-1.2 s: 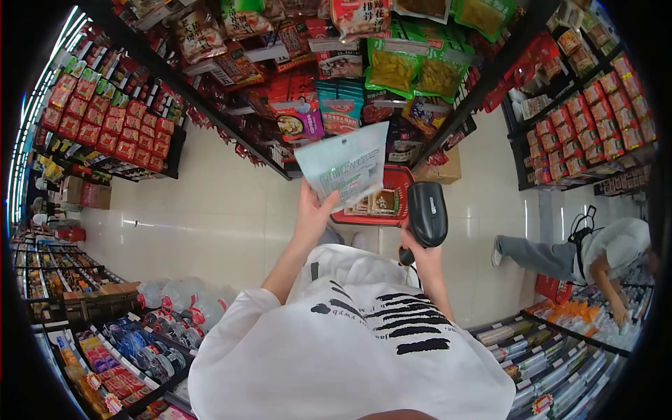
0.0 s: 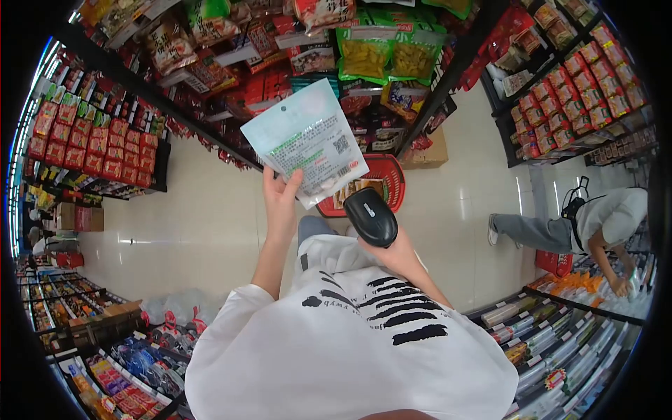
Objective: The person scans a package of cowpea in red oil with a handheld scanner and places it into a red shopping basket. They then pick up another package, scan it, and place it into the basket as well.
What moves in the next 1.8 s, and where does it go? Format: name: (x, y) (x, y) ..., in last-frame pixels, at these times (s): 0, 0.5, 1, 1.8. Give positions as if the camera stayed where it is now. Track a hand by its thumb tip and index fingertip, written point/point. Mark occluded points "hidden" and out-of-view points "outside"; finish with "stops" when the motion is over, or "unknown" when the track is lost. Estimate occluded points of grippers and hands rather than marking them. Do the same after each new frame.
green-topped cowpea package: (306, 142) (300, 126) (280, 129) (316, 124)
black handheld barcode scanner: (371, 217) (359, 191) (368, 104) (359, 69)
left hand: (300, 172)/(280, 150) (289, 149)/(273, 127) (287, 124)/(299, 133) (298, 122)/(322, 132)
right hand: (362, 241)/(367, 221) (349, 215)/(356, 194) (345, 127)/(354, 108) (336, 92)/(350, 76)

